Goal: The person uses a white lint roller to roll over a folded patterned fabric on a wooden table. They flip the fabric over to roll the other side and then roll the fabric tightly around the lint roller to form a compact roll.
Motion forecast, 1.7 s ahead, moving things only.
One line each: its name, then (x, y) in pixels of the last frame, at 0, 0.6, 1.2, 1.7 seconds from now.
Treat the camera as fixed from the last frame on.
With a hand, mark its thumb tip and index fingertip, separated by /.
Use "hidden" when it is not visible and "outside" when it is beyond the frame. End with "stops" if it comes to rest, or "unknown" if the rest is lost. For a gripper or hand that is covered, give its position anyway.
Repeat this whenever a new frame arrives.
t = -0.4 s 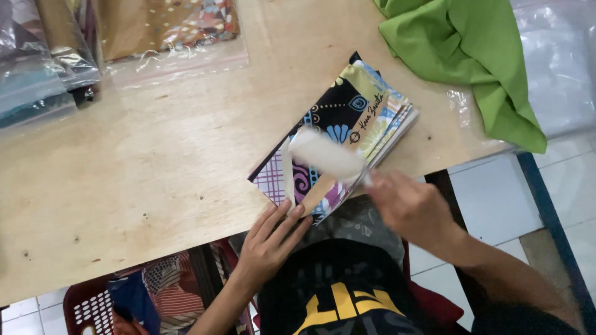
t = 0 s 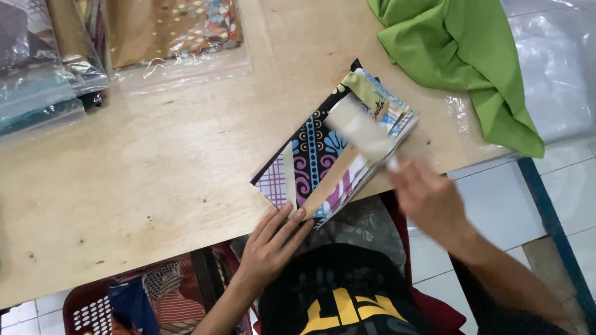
white lint roller: (361, 132) (324, 172) (401, 100) (392, 110)
right hand: (394, 174)/(393, 165) (372, 193)/(367, 179) (418, 149)/(422, 140) (408, 164)/(411, 152)

